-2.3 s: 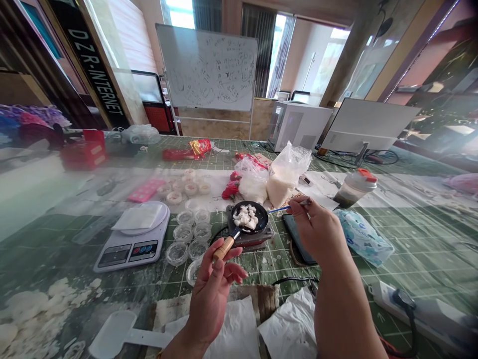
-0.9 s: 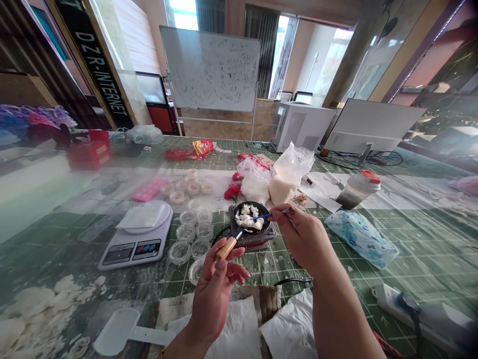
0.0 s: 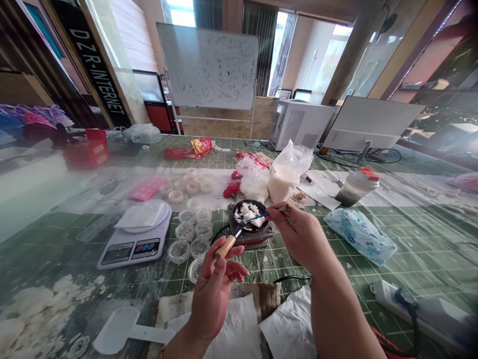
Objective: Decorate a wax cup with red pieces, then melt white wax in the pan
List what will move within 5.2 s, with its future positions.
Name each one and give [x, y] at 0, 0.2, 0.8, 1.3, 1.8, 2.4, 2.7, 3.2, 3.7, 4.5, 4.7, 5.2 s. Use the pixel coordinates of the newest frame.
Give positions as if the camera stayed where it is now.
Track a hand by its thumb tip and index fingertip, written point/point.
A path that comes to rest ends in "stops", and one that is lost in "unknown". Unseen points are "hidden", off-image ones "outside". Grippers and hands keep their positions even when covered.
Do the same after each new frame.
thin blue-handled brush: [266, 214] [266, 218] [282, 211] [277, 212] [270, 205] [272, 206] [269, 206] [277, 207] [269, 213] [258, 217] [263, 212] [267, 211]
right hand: [273, 212]/[268, 216] [273, 217]/[268, 220] [286, 211]/[281, 214] [284, 209]/[279, 214] [271, 203]/[265, 204] [274, 203]/[269, 205] [270, 204]/[265, 205] [276, 205]/[271, 207] [276, 211]/[271, 214] [266, 215]/[261, 220] [266, 213]/[259, 215] [275, 210]/[269, 213]

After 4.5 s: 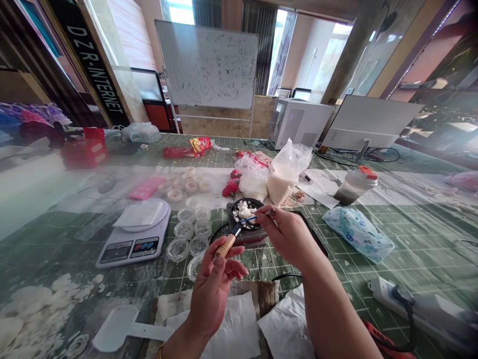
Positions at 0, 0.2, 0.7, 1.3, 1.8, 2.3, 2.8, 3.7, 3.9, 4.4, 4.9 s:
thin blue-handled brush: [257, 215] [262, 210] [266, 209] [274, 209] [276, 206] [267, 208] [265, 204] [274, 203] [270, 207] [283, 208] [257, 209]
right hand: [265, 213]/[260, 218] [265, 212]/[258, 213] [274, 208]/[268, 211] [279, 208]/[276, 213] [279, 204]/[274, 206] [270, 207]/[264, 209] [267, 203]/[262, 203] [274, 203]/[269, 204] [277, 206]/[272, 209] [283, 205]/[279, 209] [266, 208]/[260, 212]

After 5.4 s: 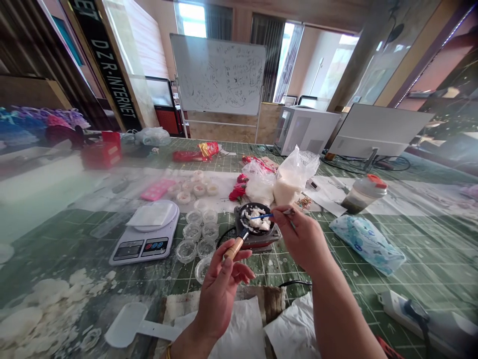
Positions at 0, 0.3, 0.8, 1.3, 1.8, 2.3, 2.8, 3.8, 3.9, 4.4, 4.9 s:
thin blue-handled brush: [273, 214] [276, 218] [283, 216] [281, 218] [270, 220] [264, 220] [275, 211] [390, 267] [413, 278] [415, 305] [403, 299]
right hand: [274, 215]/[268, 216] [277, 216]/[273, 220] [288, 212]/[285, 217] [282, 215]/[277, 219] [277, 217]/[272, 222] [271, 218]/[265, 221] [277, 211]/[272, 210] unknown

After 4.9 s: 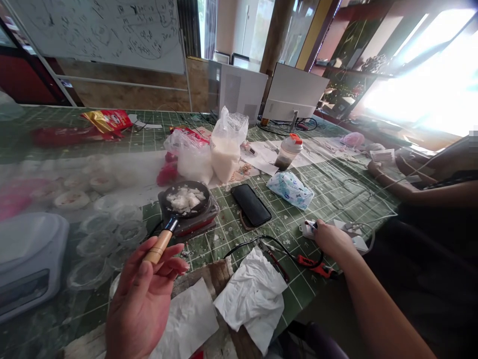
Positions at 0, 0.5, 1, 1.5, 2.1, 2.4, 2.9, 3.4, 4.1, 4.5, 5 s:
small black pan with wooden handle: [184, 202] [183, 203] [180, 204] [177, 208] [176, 210] [178, 207] [180, 205] [178, 207] [179, 206] stops
thin blue-handled brush: [313, 225] [314, 227] [314, 227] [340, 208] [200, 184] [194, 184] [239, 165] [247, 189] [245, 184] [286, 162] [247, 175]
left hand: [147, 260]/[155, 241] [147, 263]/[154, 242] [142, 265]/[151, 244] [130, 264]/[138, 241] [113, 261]/[121, 237] [115, 259]/[121, 236] [115, 259]/[121, 236] [117, 260]/[123, 237] [117, 260]/[125, 237] [115, 260]/[126, 238] [120, 259]/[128, 238]
right hand: [318, 230]/[317, 230] [317, 231]/[317, 231] [311, 226]/[315, 231] [332, 189]/[307, 204] [197, 175]/[197, 186] [191, 179]/[191, 190] [231, 157]/[229, 168] [236, 202]/[248, 186] [235, 187]/[249, 180] [307, 144]/[277, 158] [246, 174]/[237, 175]

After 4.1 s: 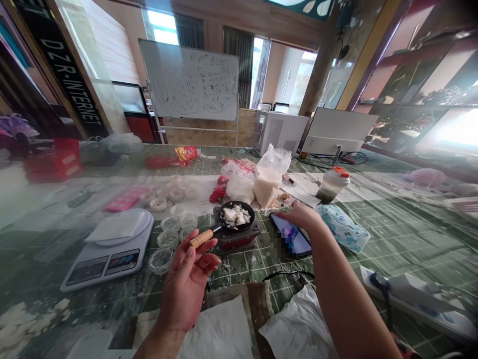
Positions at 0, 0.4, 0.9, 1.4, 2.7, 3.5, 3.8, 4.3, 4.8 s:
thin blue-handled brush: [286, 208] [335, 187] [300, 194] [259, 204] [242, 205] [247, 204] [245, 204] [255, 202] [263, 207]
right hand: [276, 209]/[290, 205] [353, 173]/[325, 183] [300, 192]/[292, 192] [258, 203]/[256, 209] [244, 204]/[239, 206] [248, 203]/[244, 205] [246, 204]/[241, 204] [255, 202]/[252, 207] [260, 203]/[259, 212]

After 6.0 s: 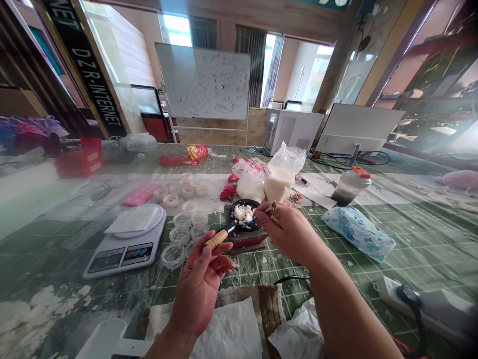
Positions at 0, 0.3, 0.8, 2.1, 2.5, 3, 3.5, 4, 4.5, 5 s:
thin blue-handled brush: [259, 215] [263, 209] [260, 209] [268, 202] [259, 201] [263, 205] [270, 208] [280, 202] [271, 205] [256, 208]
right hand: [261, 211]/[258, 220] [263, 208]/[260, 215] [261, 206]/[256, 210] [265, 200]/[261, 204] [261, 202]/[256, 203] [264, 201]/[260, 205] [274, 204]/[272, 212] [275, 201]/[274, 208] [270, 204]/[266, 211] [260, 207]/[257, 210]

